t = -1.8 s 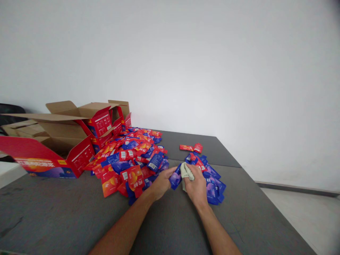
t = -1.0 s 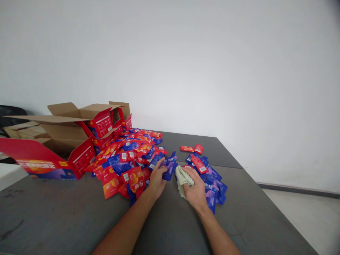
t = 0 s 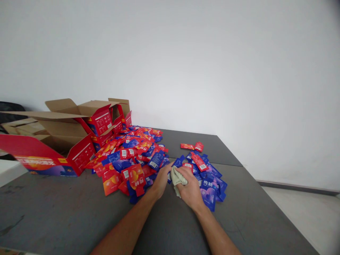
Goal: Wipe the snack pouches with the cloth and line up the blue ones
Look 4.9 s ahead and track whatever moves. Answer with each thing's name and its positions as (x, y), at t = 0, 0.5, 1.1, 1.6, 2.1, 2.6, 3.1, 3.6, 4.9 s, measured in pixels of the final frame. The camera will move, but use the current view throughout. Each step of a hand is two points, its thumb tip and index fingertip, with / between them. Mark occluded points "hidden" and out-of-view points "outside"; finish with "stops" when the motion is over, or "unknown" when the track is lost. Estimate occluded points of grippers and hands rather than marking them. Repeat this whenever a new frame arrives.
pale green cloth: (177, 178) (190, 175) (192, 174) (188, 175) (173, 182) (182, 175) (184, 176) (174, 180) (187, 177)
blue snack pouch: (175, 166) (153, 154) (152, 159) (152, 159) (152, 159) (152, 159) (152, 159) (152, 159) hidden
blue snack pouch: hidden (178, 171) (178, 171) (178, 170) (178, 168) (175, 176) (171, 168) (175, 166) (154, 156)
left hand: (174, 168)/(178, 162) (154, 162)/(155, 155) (181, 186)/(186, 177) unknown
right hand: (180, 182)/(175, 170) (190, 173)/(190, 165) (193, 173)/(192, 164) (189, 174)/(188, 165) (179, 185)/(172, 173) (183, 179)/(180, 167) (185, 178)/(181, 167) (178, 185)/(172, 172) (188, 175)/(187, 166)

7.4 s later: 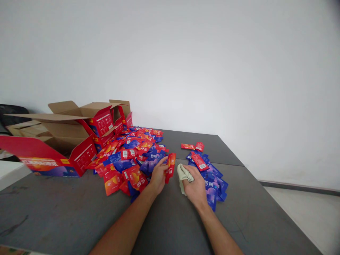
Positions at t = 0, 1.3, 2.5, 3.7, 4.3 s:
pale green cloth: (183, 176) (176, 180) (209, 183) (177, 182) (172, 184)
red snack pouch: (170, 167) (158, 154) (147, 162) stops
blue snack pouch: hidden hidden (198, 189) (177, 168) (177, 167)
left hand: (170, 166)/(169, 157) (161, 160)/(160, 150) (207, 202)/(206, 181) (173, 178)/(179, 161) (174, 163)/(177, 164)
right hand: (185, 177)/(183, 167) (180, 184)/(174, 171) (211, 173)/(210, 169) (179, 182)/(174, 172) (175, 186)/(168, 175)

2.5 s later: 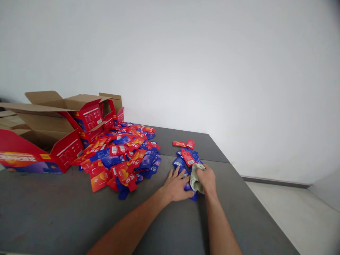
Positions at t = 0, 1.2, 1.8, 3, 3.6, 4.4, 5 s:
pale green cloth: (196, 178) (166, 178) (160, 180) (176, 169) (173, 179) (179, 179) (172, 177)
blue snack pouch: (186, 183) (166, 163) (165, 163) (165, 169) (154, 154) (146, 159) (146, 159)
left hand: (193, 195)/(193, 176) (162, 173)/(168, 158) (163, 159)/(167, 160) (164, 164)/(171, 161) (157, 159)/(156, 149) (172, 177)/(173, 178) (165, 171)/(166, 160)
right hand: (199, 169)/(198, 165) (167, 177)/(163, 167) (163, 182)/(157, 171) (178, 170)/(178, 160) (175, 173)/(172, 164) (181, 170)/(180, 165) (174, 173)/(171, 165)

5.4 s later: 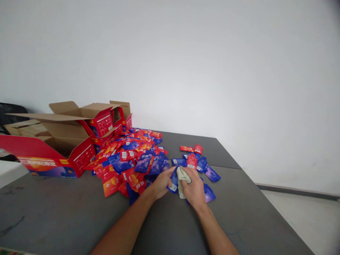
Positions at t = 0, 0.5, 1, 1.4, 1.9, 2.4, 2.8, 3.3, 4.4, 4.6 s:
pale green cloth: (182, 180) (175, 186) (185, 178) (177, 182) (185, 176) (174, 186) (181, 186) (184, 188) (183, 183) (178, 184)
blue snack pouch: (174, 179) (177, 168) (172, 170) (171, 168) (174, 177) (177, 167) (163, 157) (149, 157) (143, 162) (143, 162)
left hand: (173, 187)/(182, 167) (173, 176)/(179, 162) (171, 166)/(172, 161) (170, 164)/(171, 162) (177, 167)/(182, 167) (173, 170)/(177, 164) (167, 166)/(167, 156) (158, 164)/(162, 158) (175, 173)/(177, 171) (175, 182)/(179, 167)
right hand: (185, 179)/(181, 169) (179, 189)/(169, 178) (188, 177)/(185, 169) (180, 178)/(179, 170) (188, 176)/(187, 165) (177, 186)/(171, 175) (182, 181)/(178, 172) (186, 178)/(184, 171) (185, 180)/(181, 170) (181, 183)/(175, 174)

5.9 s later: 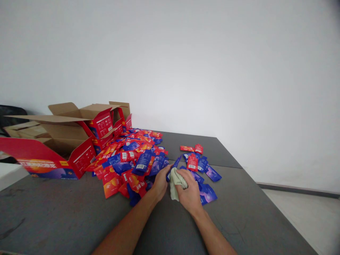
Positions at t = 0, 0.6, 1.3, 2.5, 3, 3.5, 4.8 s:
pale green cloth: (176, 182) (183, 178) (197, 186) (196, 180) (182, 183) (178, 186) (185, 176)
blue snack pouch: (173, 169) (174, 177) (169, 169) (167, 168) hidden hidden hidden
blue snack pouch: hidden hidden (186, 179) (179, 172) (178, 171) (178, 168) (174, 176)
left hand: (171, 166)/(174, 165) (175, 171)/(181, 169) (173, 176)/(175, 167) (177, 172)/(181, 173) (179, 180)/(182, 169) (176, 182)/(179, 166) (174, 170)/(176, 169)
right hand: (180, 183)/(176, 172) (187, 177)/(185, 167) (198, 175)/(195, 169) (198, 172)/(198, 167) (185, 180)/(181, 171) (181, 183)/(176, 175) (188, 175)/(187, 166)

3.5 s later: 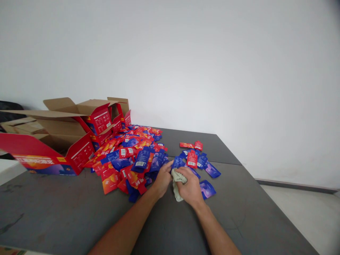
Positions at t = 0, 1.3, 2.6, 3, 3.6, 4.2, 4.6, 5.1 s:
pale green cloth: (177, 183) (184, 173) (194, 185) (189, 186) (184, 185) (186, 174) (179, 184) (178, 180)
blue snack pouch: (177, 165) (174, 172) (171, 166) (171, 166) hidden hidden hidden hidden
blue snack pouch: hidden hidden (185, 173) (181, 172) (176, 165) (177, 174) (174, 164) (173, 168)
left hand: (176, 178)/(179, 162) (173, 166)/(176, 165) (181, 178)/(189, 171) (180, 175)/(183, 176) (180, 169)/(181, 165) (177, 163)/(181, 166) (173, 167)/(173, 161) (171, 162)/(176, 163)
right hand: (181, 180)/(176, 171) (188, 172)/(187, 163) (195, 173)/(194, 168) (189, 172)/(188, 168) (184, 175)/(183, 169) (190, 171)/(188, 163) (183, 179)/(177, 171) (180, 178)/(176, 169)

